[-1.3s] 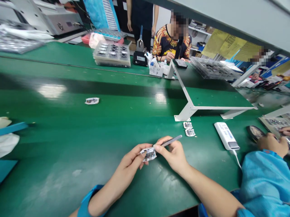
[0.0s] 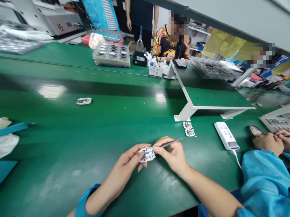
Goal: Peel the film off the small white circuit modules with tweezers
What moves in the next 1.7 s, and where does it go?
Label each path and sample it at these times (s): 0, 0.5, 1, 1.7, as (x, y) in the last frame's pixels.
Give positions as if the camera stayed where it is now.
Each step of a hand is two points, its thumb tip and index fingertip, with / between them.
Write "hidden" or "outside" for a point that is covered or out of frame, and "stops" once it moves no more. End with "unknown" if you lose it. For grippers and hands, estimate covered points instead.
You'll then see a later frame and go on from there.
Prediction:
metal tweezers: (168, 144) (168, 145) (168, 158) (166, 149)
right hand: (155, 148)/(156, 147) (154, 149)/(154, 149) (153, 158)/(154, 159) (153, 154)/(153, 153)

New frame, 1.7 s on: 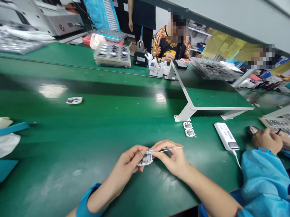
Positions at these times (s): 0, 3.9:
metal tweezers: (166, 149) (156, 162)
small white circuit module: (145, 159) (136, 103)
left hand: (149, 150)/(149, 153) (143, 111)/(142, 107)
right hand: (153, 154)/(154, 152) (147, 166)/(147, 164)

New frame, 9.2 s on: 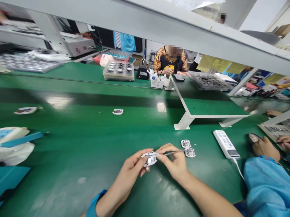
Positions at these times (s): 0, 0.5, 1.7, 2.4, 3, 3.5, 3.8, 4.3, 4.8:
left hand: (151, 155)/(152, 151) (152, 154)/(154, 151) (156, 159)/(154, 152) (150, 153)/(152, 152) (151, 156)/(153, 152) (153, 160)/(154, 154) (153, 160)/(155, 154) (151, 158)/(154, 156) (155, 161)/(156, 155)
right hand: (157, 156)/(158, 155) (160, 150)/(161, 151) (160, 152)/(161, 152) stops

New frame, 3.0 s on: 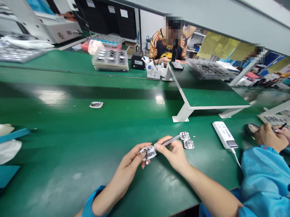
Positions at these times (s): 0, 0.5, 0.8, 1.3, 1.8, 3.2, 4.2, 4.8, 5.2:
metal tweezers: (168, 142) (168, 142) (168, 142) (167, 144) (168, 143) (166, 150) (166, 147) stops
small white circuit module: (148, 153) (150, 154) (149, 154) (149, 156) (149, 155) (146, 157) (145, 158) stops
left hand: (147, 150)/(150, 146) (150, 154)/(152, 148) (150, 154)/(152, 148) (147, 152)/(151, 149) (151, 155)/(153, 149) (147, 149)/(148, 151) (148, 149)/(149, 153) (150, 150)/(149, 155) (150, 151)/(150, 152)
right hand: (156, 146)/(157, 145) (156, 146)/(157, 146) (156, 146)/(157, 146) (155, 148)/(156, 148) (156, 147)/(157, 147) (153, 154)/(154, 153) (154, 151)/(155, 150) (154, 152)/(155, 152) (155, 150)/(156, 150)

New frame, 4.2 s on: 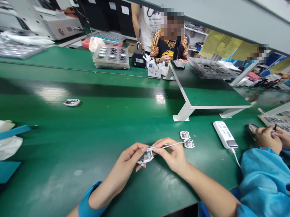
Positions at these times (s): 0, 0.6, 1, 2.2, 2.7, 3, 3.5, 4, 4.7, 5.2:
metal tweezers: (167, 146) (167, 146) (168, 145) (165, 145) hidden hidden hidden (176, 156) (171, 140) (168, 145)
small white circuit module: (145, 156) (145, 158) (145, 156) hidden hidden (130, 107) (115, 104) stops
small white circuit module: (184, 135) (184, 135) (184, 135) (184, 135) (184, 135) (184, 135) (184, 135) (173, 131) (149, 144) (148, 144)

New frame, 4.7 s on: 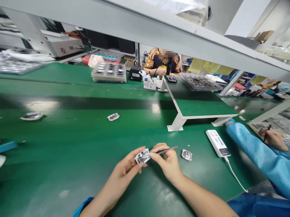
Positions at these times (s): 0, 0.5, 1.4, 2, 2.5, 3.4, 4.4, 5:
metal tweezers: (164, 151) (160, 156) (160, 160) (163, 152) (164, 153) (165, 149) (165, 150) (163, 154)
small white circuit module: (143, 157) (142, 157) (143, 164) (142, 164) (143, 164) (142, 162) stops
left hand: (146, 162)/(144, 149) (139, 157)/(144, 149) (143, 158)/(146, 156) (141, 158)/(145, 157) (143, 159)/(145, 158) (146, 162)/(145, 157) (148, 164)/(146, 157) (145, 159)/(144, 157)
right hand: (151, 154)/(152, 153) (148, 160)/(149, 160) (147, 162)/(148, 161) (151, 155)/(152, 156) (151, 156)/(152, 156) (153, 153)/(154, 152) (152, 154)/(154, 153) (150, 158)/(151, 158)

